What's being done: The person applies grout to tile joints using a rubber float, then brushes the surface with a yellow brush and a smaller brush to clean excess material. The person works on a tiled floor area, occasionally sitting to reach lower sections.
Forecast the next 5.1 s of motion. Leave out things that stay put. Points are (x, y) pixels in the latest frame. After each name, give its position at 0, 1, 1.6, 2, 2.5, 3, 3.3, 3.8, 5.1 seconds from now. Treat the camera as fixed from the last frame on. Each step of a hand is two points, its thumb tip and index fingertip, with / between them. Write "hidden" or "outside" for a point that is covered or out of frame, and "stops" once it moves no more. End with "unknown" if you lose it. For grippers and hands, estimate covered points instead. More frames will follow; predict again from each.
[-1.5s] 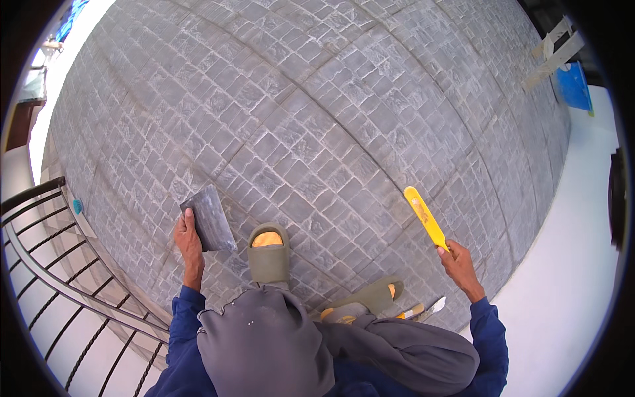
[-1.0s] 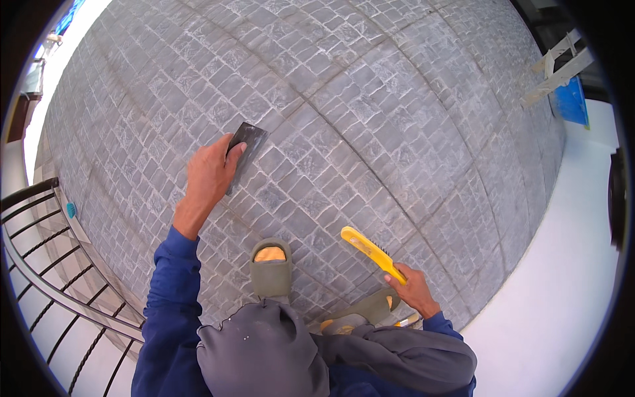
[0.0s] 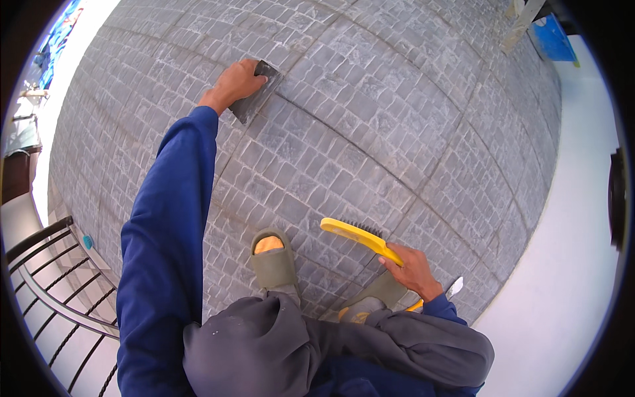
dark flat rectangular scraper blade: (255, 94) (223, 151) (256, 103) (245, 114) (237, 104) (252, 107) (220, 151) (253, 100) (240, 97)
long yellow wire brush: (366, 238) (365, 241) (364, 244) (359, 243) (357, 250) (355, 245) (353, 245) (350, 251) (357, 248)
left hand: (264, 79)/(256, 72) (233, 134)/(226, 129) (265, 84)/(256, 80) (254, 99)/(247, 92) (249, 88)/(237, 84) (262, 91)/(252, 86) (228, 132)/(222, 127) (266, 83)/(252, 78) (252, 82)/(241, 75)
right hand: (381, 263)/(388, 247) (382, 264)/(387, 248) (379, 266)/(385, 250) (376, 265)/(382, 249) (372, 272)/(378, 256) (371, 268)/(377, 251) (370, 268)/(375, 252) (368, 274)/(373, 257) (368, 275)/(376, 258)

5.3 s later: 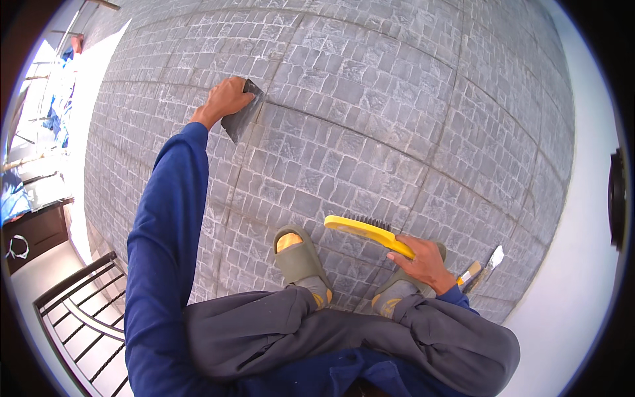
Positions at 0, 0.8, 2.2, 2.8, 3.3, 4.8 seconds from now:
dark flat rectangular scraper blade: (243, 111) (246, 108) (249, 112) (249, 109) (225, 149) (243, 112)
left hand: (251, 95)/(240, 91) (254, 92)/(244, 85) (259, 93)/(246, 89) (259, 91)/(246, 86) (237, 125)/(227, 118) (252, 94)/(238, 90)

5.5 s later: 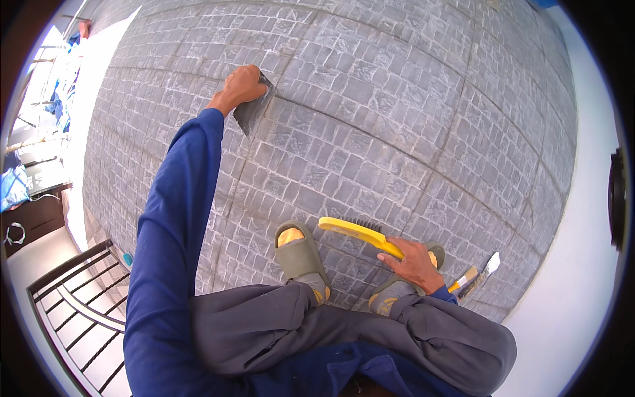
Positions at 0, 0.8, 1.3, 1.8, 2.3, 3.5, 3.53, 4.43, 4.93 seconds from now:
dark flat rectangular scraper blade: (254, 105) (229, 124) (253, 105) (256, 105) (231, 146) (361, 218) (361, 219) (361, 208) (371, 249)
long yellow wire brush: (366, 234) (371, 234) (367, 236) (365, 234) (365, 231) (391, 195) (389, 197) (422, 174) (413, 186)
left hand: (265, 87)/(252, 80) (243, 108)/(235, 97) (264, 87)/(251, 81) (260, 84)/(256, 78) (242, 126)/(238, 117) (340, 212)/(345, 214) (342, 214)/(347, 215) (349, 212)/(351, 201) (359, 233)/(361, 232)
right hand: (381, 259)/(388, 239) (384, 260)/(393, 242) (381, 261)/(389, 242) (380, 260)/(388, 240) (380, 257)/(389, 237) (403, 224)/(407, 216) (402, 227)/(408, 217) (426, 211)/(432, 202) (402, 224)/(410, 217)

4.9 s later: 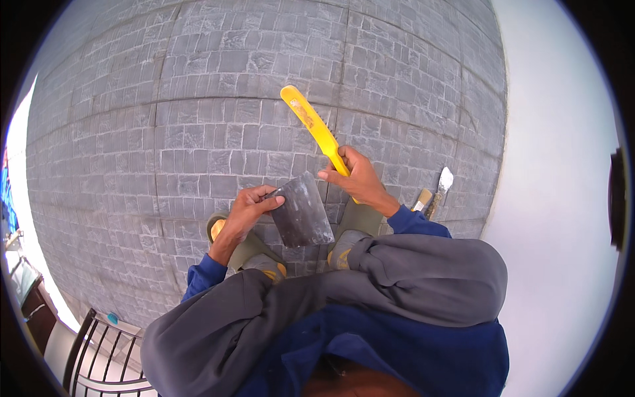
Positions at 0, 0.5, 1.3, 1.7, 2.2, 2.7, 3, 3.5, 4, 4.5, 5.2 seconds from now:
dark flat rectangular scraper blade: (301, 210) (300, 212) (270, 192) stops
long yellow wire brush: (319, 131) (346, 124) (259, 166) (199, 152) (273, 156) (323, 145) (324, 138) (345, 126) (343, 173) (344, 169) (344, 168)
small paintbrush with yellow and black handle: (418, 207) (418, 207) (418, 207) (418, 207) (414, 215) (324, 152) (316, 137) (286, 132) (138, 106) (106, 149) (138, 141)
left hand: (281, 199)/(285, 197) (282, 199)/(284, 199) (289, 181)/(290, 180) (209, 165)/(212, 169) (271, 185)/(266, 193) (309, 191)/(304, 158) (311, 203)/(313, 162) (288, 166)/(291, 156) (126, 124)/(125, 119) (98, 165)/(98, 156) (120, 162)/(119, 149)
right hand: (320, 173)/(329, 163) (334, 159)/(344, 152) (303, 209)/(291, 179) (407, 184)/(415, 180) (407, 219)/(404, 224) (330, 173)/(316, 179) (317, 160)/(302, 158) (323, 152)/(316, 145) (344, 205)/(332, 198) (343, 201)/(334, 199) (344, 199)/(335, 197)

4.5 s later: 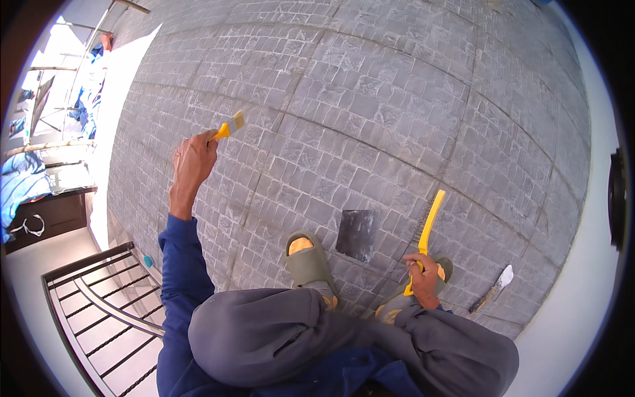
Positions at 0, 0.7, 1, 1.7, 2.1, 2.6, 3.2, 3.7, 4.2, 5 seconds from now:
long yellow wire brush: (426, 237) (426, 236) (425, 236) (422, 212) (375, 215) (357, 184) (337, 134) (377, 140) (314, 120) (304, 115)
small paintbrush with yellow and black handle: (224, 130) (255, 137) (255, 138) (249, 119) (250, 116) (226, 137) (289, 222) (276, 212) stops
left hand: (213, 141)/(215, 133) (233, 147)/(236, 136) (236, 151)/(238, 140) (241, 136)/(237, 129) (244, 134)/(239, 125) (222, 156)/(223, 151) (286, 245)/(278, 233) (298, 231)/(284, 214) (329, 247)/(318, 226) (326, 243)/(315, 226)
right hand: (413, 266)/(406, 260) (414, 263)/(408, 259) (413, 262)/(407, 257) (424, 250)/(413, 238) (389, 254)/(379, 246) (368, 228)/(371, 219) (365, 144)/(363, 130) (399, 149)/(403, 139) (333, 113)/(333, 104) (311, 96)/(317, 89)

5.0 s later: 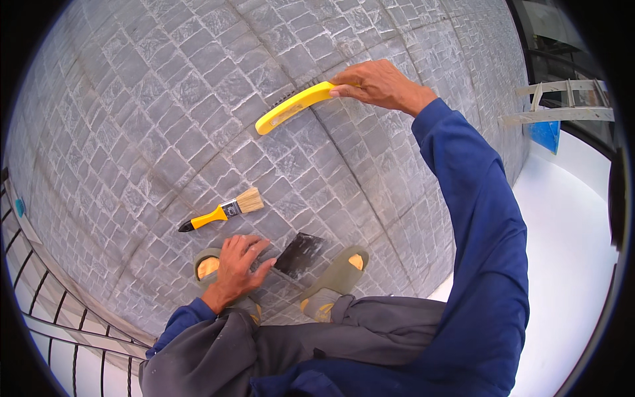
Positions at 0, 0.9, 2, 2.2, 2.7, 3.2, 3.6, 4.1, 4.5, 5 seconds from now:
long yellow wire brush: (308, 98) (445, 45) (279, 188) (180, 145) (266, 112) (317, 65) (283, 88) (277, 92) (369, 39) (314, 69)
left hand: (272, 262)/(267, 242) (279, 250)/(275, 238) (291, 212)/(289, 215) (188, 184)/(185, 190) (252, 141)/(240, 126) (305, 81)/(288, 70) (265, 113)/(248, 100) (263, 117)/(248, 103) (360, 46)/(344, 35) (300, 88)/(280, 77)
right hand: (340, 91)/(342, 81) (452, 62)/(437, 67) (294, 258)/(300, 220) (330, 239)/(334, 216) (344, 252)/(345, 250) (336, 257)/(340, 255) (337, 256)/(341, 255) (341, 255)/(344, 252) stops

